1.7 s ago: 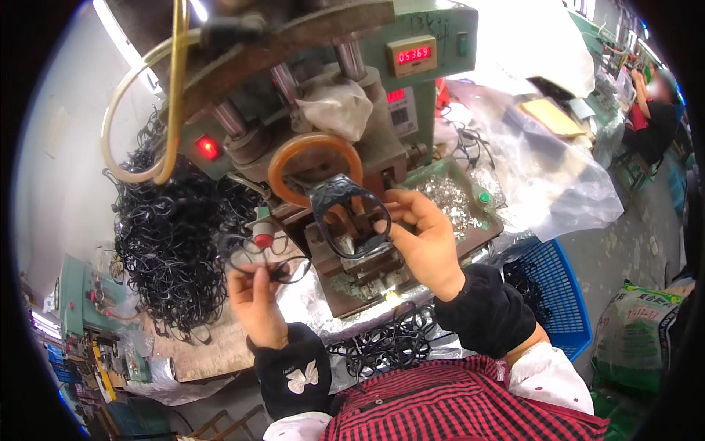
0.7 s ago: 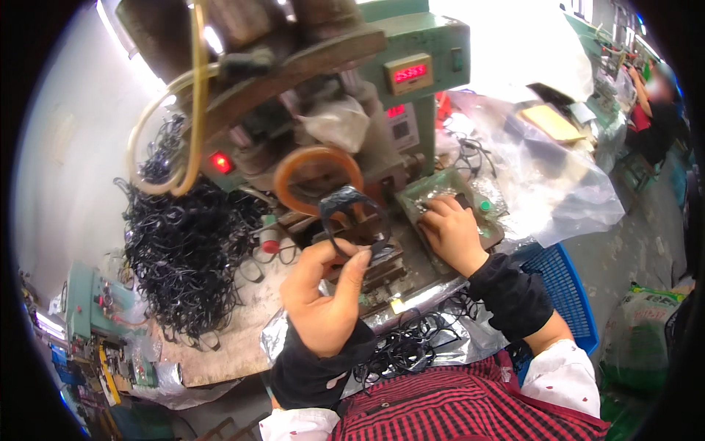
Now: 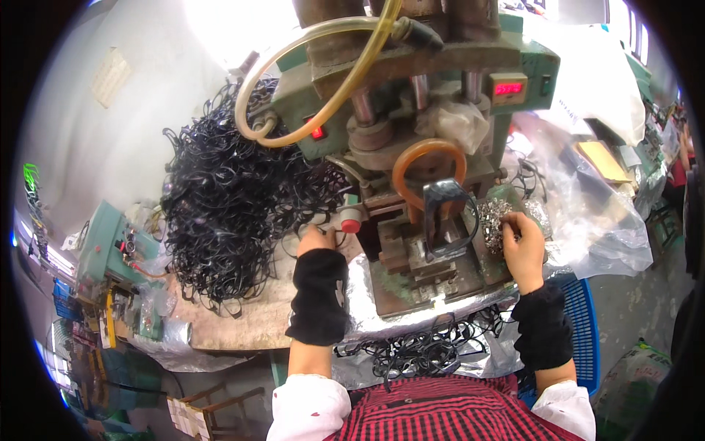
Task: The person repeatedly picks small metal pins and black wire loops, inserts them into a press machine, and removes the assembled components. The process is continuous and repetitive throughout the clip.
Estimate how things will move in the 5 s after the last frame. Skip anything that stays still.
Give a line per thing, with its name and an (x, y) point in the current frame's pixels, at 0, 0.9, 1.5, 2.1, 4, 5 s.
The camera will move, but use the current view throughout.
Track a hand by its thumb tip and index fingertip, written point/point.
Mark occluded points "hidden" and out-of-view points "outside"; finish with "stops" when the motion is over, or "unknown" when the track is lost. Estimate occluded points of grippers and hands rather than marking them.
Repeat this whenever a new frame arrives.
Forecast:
black eyeglass frame: (449, 220) (412, 228) hidden hidden hidden hidden
black eyeglass frame: hidden (299, 240) (412, 223) (462, 225) hidden hidden
black eyeglass frame: hidden hidden hidden hidden (343, 253) (456, 223)
left hand: (330, 229)/(318, 235) (304, 257)/(299, 254) (435, 254)/(425, 243) (371, 288)/(369, 273) (361, 271)/(347, 265) (440, 265)/(433, 252)
right hand: (508, 225)/(510, 220) (444, 237)/(455, 202) (501, 228)/(508, 223) (518, 222)/(519, 220) (455, 251)/(451, 211) (523, 224)/(522, 220)

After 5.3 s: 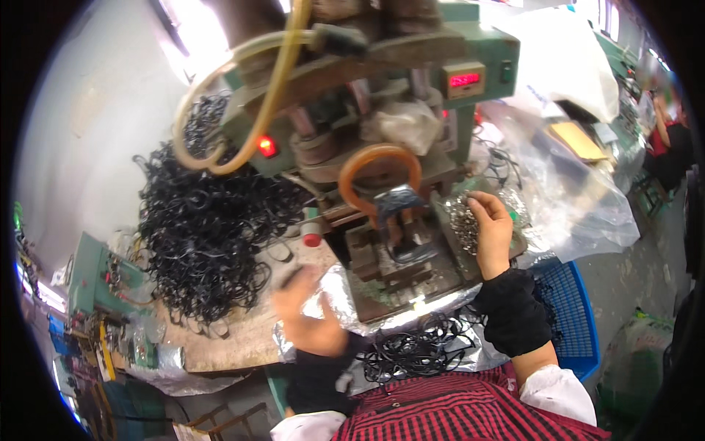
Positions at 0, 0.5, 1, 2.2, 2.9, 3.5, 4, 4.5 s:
black eyeglass frame: hidden hidden hidden hidden (299, 241) (387, 219) (394, 229) (421, 216)
left hand: (329, 276)/(319, 263) (259, 216)/(264, 204) (305, 248)/(302, 233) (286, 224)/(288, 219) (290, 235)/(285, 236) (405, 255)/(391, 244) (392, 285)/(383, 270) (316, 245)/(308, 245)
right hand: (475, 202)/(474, 196) (505, 228)/(504, 221) (425, 232)/(428, 212) (464, 237)/(459, 220) (473, 211)/(479, 190) (486, 207)/(488, 203) (449, 209)/(450, 204) (471, 202)/(471, 197)

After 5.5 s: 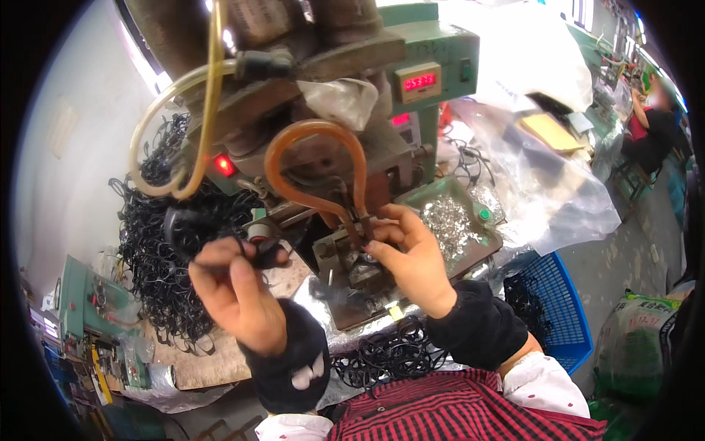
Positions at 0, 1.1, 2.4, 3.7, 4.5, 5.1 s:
black eyeglass frame: (226, 237) (251, 273) (263, 225) (356, 235) (356, 235) (358, 227)
black eyeglass frame: hidden hidden hidden hidden (263, 250) (237, 267)
left hand: (236, 269)/(228, 263) (259, 283)/(246, 284) (258, 247)/(247, 250) (314, 300)/(300, 291) (266, 250)/(267, 259) (246, 279)/(235, 266)
right hand: (371, 247)/(377, 208) (408, 232)/(408, 223) (367, 253)/(367, 241) (441, 204)/(442, 198) (471, 241)/(469, 234) (377, 245)/(379, 212)

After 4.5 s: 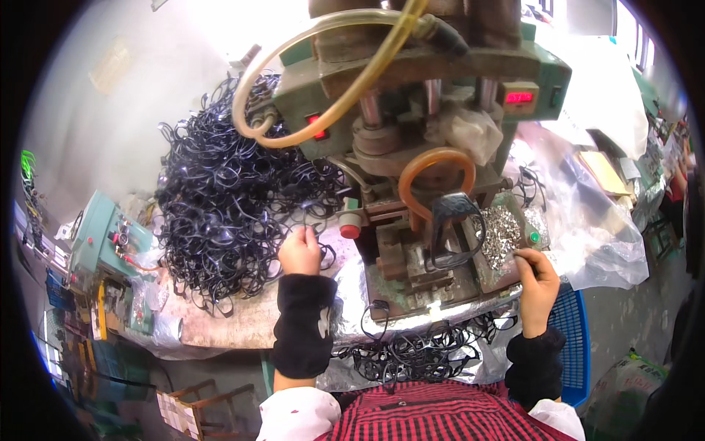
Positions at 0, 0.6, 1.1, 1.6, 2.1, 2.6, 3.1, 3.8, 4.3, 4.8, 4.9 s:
black eyeglass frame: (455, 230) (414, 223) hidden hidden hidden hidden hidden hidden hidden hidden hidden
black eyeglass frame: (308, 226) (306, 239) (438, 229) (445, 229) (452, 231) (452, 231) (452, 231) hidden hidden hidden hidden
black eyeglass frame: hidden hidden hidden hidden hidden (306, 256) (308, 242) (454, 228) (444, 233) stops
left hand: (311, 226)/(309, 235) (304, 253)/(295, 238) (422, 267)/(411, 254) (431, 263)/(422, 252) (348, 302)/(345, 292) (303, 261)/(311, 249) (304, 250)/(304, 246) (428, 262)/(421, 250) (403, 298)/(394, 279) (247, 237)/(246, 233) (251, 235)/(249, 232)
right hand: (518, 259)/(517, 252) (437, 244)/(444, 212) (497, 239)/(502, 231) (513, 218)/(515, 213) (543, 199)/(540, 198) (521, 277)/(519, 269) (441, 240)/(451, 211) (498, 232)/(504, 225) (504, 222)/(503, 214) (495, 228)/(496, 221) (519, 246)/(520, 239)

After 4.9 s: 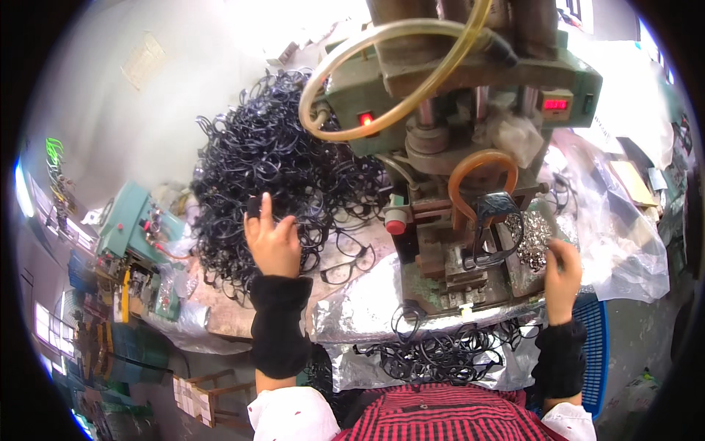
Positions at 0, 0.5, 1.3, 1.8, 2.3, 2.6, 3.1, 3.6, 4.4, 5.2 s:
black eyeglass frame: hidden (318, 208) (488, 235) (497, 232) (494, 231) (494, 231) (494, 231) hidden hidden hidden
black eyeglass frame: hidden hidden hidden hidden hidden hidden hidden (316, 188) (449, 221) (488, 233)
left hand: (291, 227)/(290, 223) (310, 202)/(313, 203) (462, 265)/(450, 254) (475, 271)/(469, 261) (304, 213)/(303, 210) (309, 218)/(305, 214) (319, 210)/(316, 204) (316, 195)/(314, 196) (473, 265)/(469, 252) (327, 215)/(332, 208)
right hand: (552, 253)/(553, 247) (495, 243)/(498, 227) (525, 245)/(531, 231) (519, 226)/(520, 221) (527, 227)/(527, 221) (557, 260)/(558, 254) (486, 242)/(491, 220) (475, 266)/(485, 223) (510, 217)/(515, 215) (563, 271)/(562, 264)

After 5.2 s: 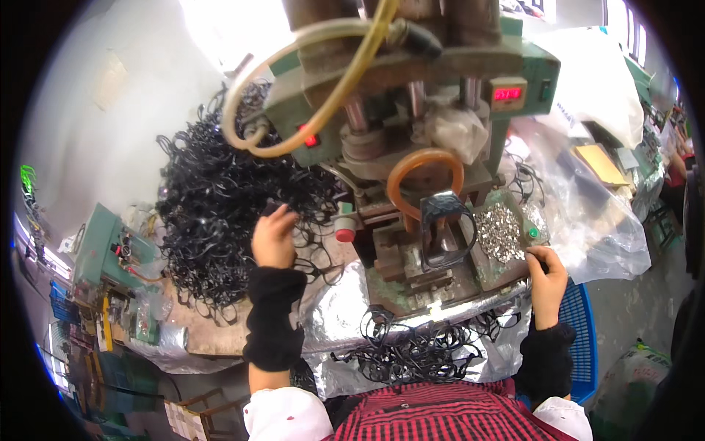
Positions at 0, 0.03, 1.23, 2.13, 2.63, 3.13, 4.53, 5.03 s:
black eyeglass frame: (295, 220) (295, 220) (441, 225) (443, 227) (443, 227) (443, 227) hidden hidden
black eyeglass frame: hidden hidden hidden hidden (276, 209) (316, 242) (443, 229) (443, 229)
left hand: (287, 227)/(292, 219) (286, 225)/(289, 219) (430, 261)/(420, 252) (270, 238)/(271, 236) (281, 218)/(279, 224) (311, 259)/(306, 254) (277, 252)/(274, 244) (277, 219)/(277, 219)
right hand: (531, 259)/(530, 252) (529, 261)/(527, 253) (497, 235)/(502, 229) (485, 231)/(485, 224) (508, 259)/(510, 248) (440, 241)/(450, 213) (491, 229)/(496, 222) (512, 240)/(516, 237)

